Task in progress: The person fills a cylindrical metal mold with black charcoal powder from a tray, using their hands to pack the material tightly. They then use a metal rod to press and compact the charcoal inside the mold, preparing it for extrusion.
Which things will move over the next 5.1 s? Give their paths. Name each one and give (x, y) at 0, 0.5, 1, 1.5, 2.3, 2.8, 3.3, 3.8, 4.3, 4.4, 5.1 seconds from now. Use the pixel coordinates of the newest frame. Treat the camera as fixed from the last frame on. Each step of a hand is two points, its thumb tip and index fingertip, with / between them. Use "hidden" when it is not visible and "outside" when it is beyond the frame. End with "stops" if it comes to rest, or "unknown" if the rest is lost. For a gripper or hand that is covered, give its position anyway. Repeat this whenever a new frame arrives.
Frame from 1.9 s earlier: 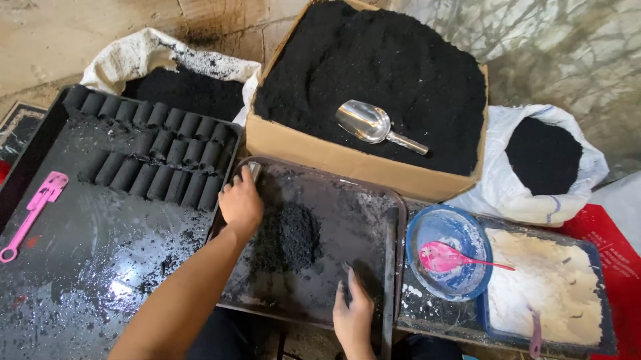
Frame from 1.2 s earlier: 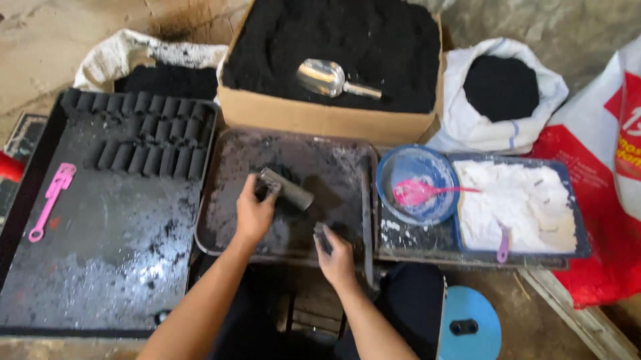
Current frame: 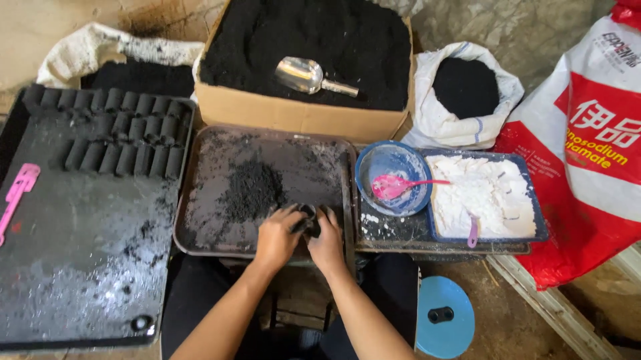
cylindrical metal mold: (307, 218) (311, 202) stops
left hand: (304, 227)/(308, 217) (289, 224)/(290, 199) (285, 225)/(285, 210) (250, 217)/(245, 185) (233, 198)/(250, 181) (237, 197)/(267, 180) (250, 185)/(256, 182) (245, 197)/(258, 176) (233, 208)/(242, 185) (231, 204)/(241, 187) (257, 196)/(260, 166)
right hand: (301, 229)/(310, 207) (304, 208)/(307, 197) stops

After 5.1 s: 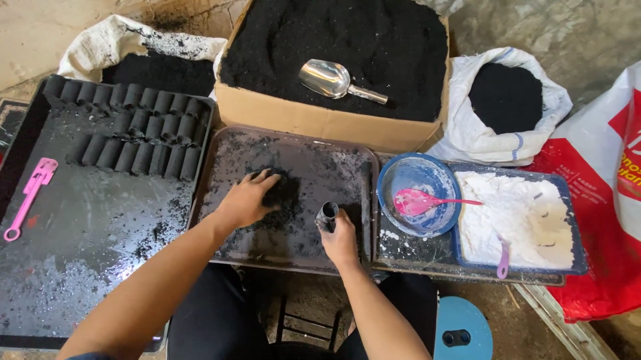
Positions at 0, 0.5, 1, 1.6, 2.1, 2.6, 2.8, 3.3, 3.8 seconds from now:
left hand: (274, 209)/(279, 177) (254, 203)/(272, 195) (252, 196)/(270, 186) (278, 220)/(289, 197) (259, 204)/(276, 195) (286, 189)/(298, 189) (306, 190)/(316, 191) (327, 196)/(334, 198) (328, 195)/(333, 199)

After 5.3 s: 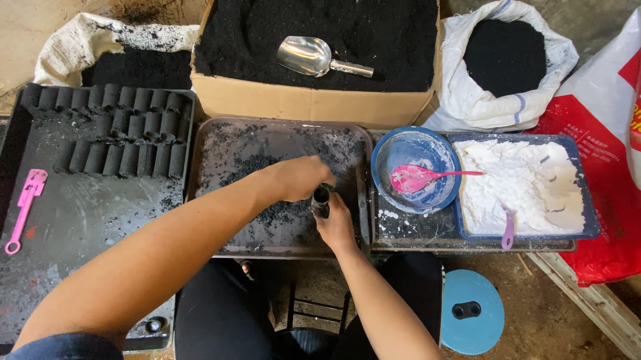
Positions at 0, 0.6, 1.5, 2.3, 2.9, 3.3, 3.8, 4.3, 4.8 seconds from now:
left hand: (318, 183)/(329, 183) (319, 182)/(336, 183) (318, 192)/(345, 186) (314, 192)/(347, 185) (326, 188)/(343, 184) (304, 181)/(305, 175) (269, 213)/(287, 196) (257, 206)/(266, 203) (255, 181)/(268, 177)

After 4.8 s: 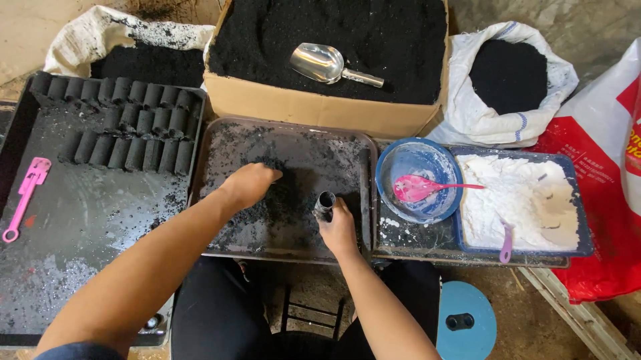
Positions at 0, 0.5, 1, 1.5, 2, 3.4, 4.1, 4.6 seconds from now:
left hand: (261, 182)/(274, 179) (264, 184)/(274, 183) (273, 209)/(253, 176) (243, 205)/(252, 195) (259, 186)/(274, 180) (320, 187)/(324, 190) (324, 187)/(331, 188) (327, 190)/(334, 188)

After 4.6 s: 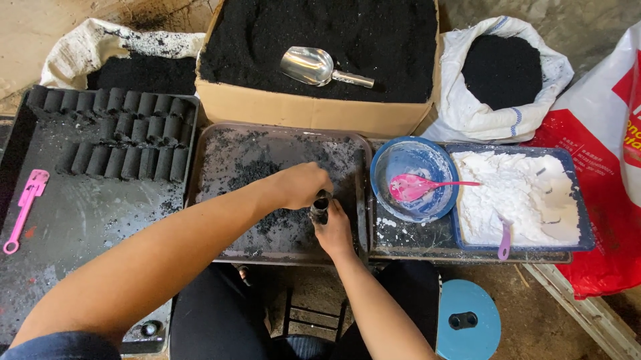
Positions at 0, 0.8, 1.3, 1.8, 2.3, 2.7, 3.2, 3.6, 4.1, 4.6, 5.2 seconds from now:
left hand: (319, 193)/(326, 190) (317, 196)/(341, 196) (319, 195)/(339, 191) (305, 228)/(311, 203) (266, 229)/(286, 219) (259, 224)/(276, 209) (253, 219)/(267, 209) (272, 204)/(280, 187) (252, 219)/(267, 204) (262, 211)/(272, 199) (258, 199)/(268, 193)

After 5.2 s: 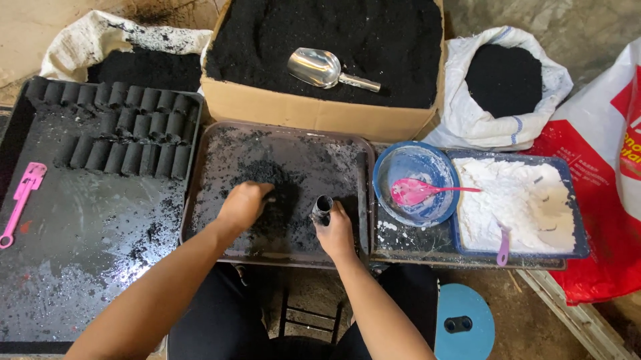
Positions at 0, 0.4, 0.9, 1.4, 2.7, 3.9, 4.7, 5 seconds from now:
left hand: (260, 199)/(270, 193) (269, 208)/(261, 173) (286, 208)/(254, 179) (264, 214)/(273, 202) (312, 196)/(327, 194) (324, 200)/(343, 198) (319, 193)/(340, 192) (322, 196)/(339, 193)

